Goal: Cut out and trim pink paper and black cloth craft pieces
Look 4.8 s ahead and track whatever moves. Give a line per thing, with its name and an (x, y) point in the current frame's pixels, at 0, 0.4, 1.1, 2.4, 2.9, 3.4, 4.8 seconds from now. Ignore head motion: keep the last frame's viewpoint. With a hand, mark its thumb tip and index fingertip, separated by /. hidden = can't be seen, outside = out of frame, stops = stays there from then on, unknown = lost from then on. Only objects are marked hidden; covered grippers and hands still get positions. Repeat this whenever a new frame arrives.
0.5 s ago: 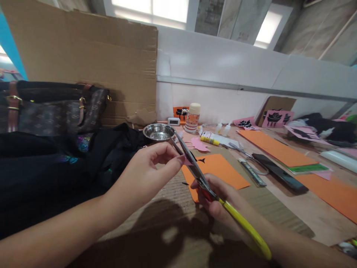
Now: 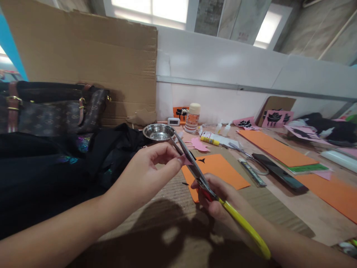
large scissors with yellow and red handles: (205, 186) (206, 186) (206, 187) (206, 178) (215, 166) (217, 167) (212, 161)
small pink paper and black cloth piece: (187, 161) (187, 161) (188, 162) (187, 160) (197, 183) (200, 174) (201, 137)
left hand: (185, 158)/(183, 168) (192, 157)/(185, 168) (192, 161)/(184, 172) (192, 159)/(185, 168) (198, 182)/(195, 186) (202, 173)/(198, 177) (200, 135)/(197, 140)
right hand: (207, 207)/(193, 191) (209, 205)/(194, 195) (207, 205)/(193, 194) (207, 192)/(195, 186) (201, 182)/(200, 168) (208, 182)/(204, 172) (210, 172)/(199, 166)

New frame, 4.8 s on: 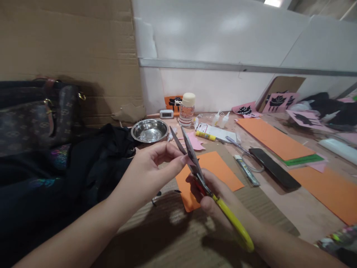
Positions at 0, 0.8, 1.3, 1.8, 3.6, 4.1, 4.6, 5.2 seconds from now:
large scissors with yellow and red handles: (202, 182) (200, 183) (208, 159) hidden (195, 166) (198, 167) (207, 165) (226, 161)
small pink paper and black cloth piece: (189, 160) (186, 160) (162, 139) (126, 116) (114, 121) (160, 139) (183, 154) (201, 171)
left hand: (188, 157)/(184, 163) (185, 158)/(181, 165) (161, 136)/(159, 143) (125, 118)/(120, 127) (108, 120)/(111, 133) (160, 135)/(154, 145) (187, 156)/(182, 161) (203, 172)/(201, 171)
right hand: (199, 203)/(189, 186) (197, 204)/(188, 188) (196, 171)/(195, 159) unknown

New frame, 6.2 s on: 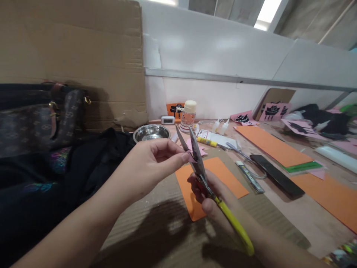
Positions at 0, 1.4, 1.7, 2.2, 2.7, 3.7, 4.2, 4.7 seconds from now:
large scissors with yellow and red handles: (204, 183) (204, 183) (204, 183) (205, 182) (205, 182) (208, 179) (233, 168) (238, 166)
small pink paper and black cloth piece: (190, 157) (192, 159) (192, 158) (193, 160) (194, 161) (194, 156) (203, 175) (207, 175)
left hand: (194, 156)/(187, 163) (194, 158)/(187, 167) (194, 158)/(186, 166) (196, 158)/(189, 166) (197, 159)/(190, 167) (194, 154)/(188, 161) (207, 173)/(202, 180) (211, 179)/(208, 181)
right hand: (199, 202)/(188, 185) (197, 199)/(189, 185) (196, 199)/(189, 184) (197, 200)/(189, 185) (196, 199)/(189, 182) (205, 193)/(191, 176) (207, 181)/(210, 166) (207, 177)/(214, 163)

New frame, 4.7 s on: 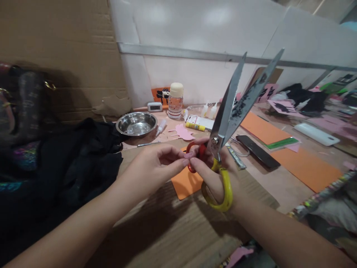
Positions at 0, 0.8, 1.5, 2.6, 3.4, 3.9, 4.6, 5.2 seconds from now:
large scissors with yellow and red handles: (217, 144) (212, 149) (188, 172) (188, 170) (189, 168) (188, 168) (201, 154) (205, 149)
small pink paper and black cloth piece: (189, 156) (189, 155) (164, 135) (167, 136) (168, 135) (166, 130) (176, 147) (184, 163)
left hand: (192, 160)/(189, 163) (191, 155)/(189, 161) (170, 135)/(165, 143) (172, 136)/(165, 146) (174, 133)/(169, 142) (168, 130)/(165, 136) (178, 141)/(174, 150) (186, 166)/(185, 172)
right hand: (189, 158)/(195, 144) (186, 160)/(192, 147) (177, 190)/(172, 170) (176, 185)/(173, 168) (180, 184)/(174, 168) (179, 186)/(172, 166) (186, 169)/(184, 155) (184, 165)/(188, 151)

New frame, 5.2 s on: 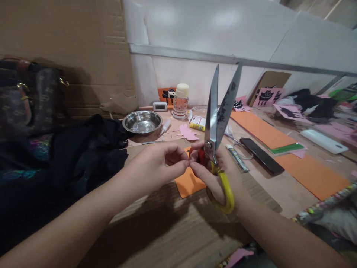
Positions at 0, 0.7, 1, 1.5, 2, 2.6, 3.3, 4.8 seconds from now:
large scissors with yellow and red handles: (211, 149) (220, 147) (218, 150) (215, 149) (195, 168) stops
small pink paper and black cloth piece: (190, 161) (193, 156) (194, 157) (192, 155) (178, 139) (177, 140) stops
left hand: (191, 164)/(190, 169) (199, 161)/(197, 160) (198, 158)/(194, 164) (194, 152)/(190, 160) (181, 137)/(174, 145) (180, 137)/(173, 145) (180, 137)/(171, 148) (179, 138)/(169, 146)
right hand: (189, 163)/(194, 149) (193, 161)/(198, 146) (192, 161)/(197, 147) (194, 164)/(194, 149) (186, 183)/(178, 169) (185, 184)/(178, 169) (184, 189)/(177, 166) (187, 189)/(177, 168)

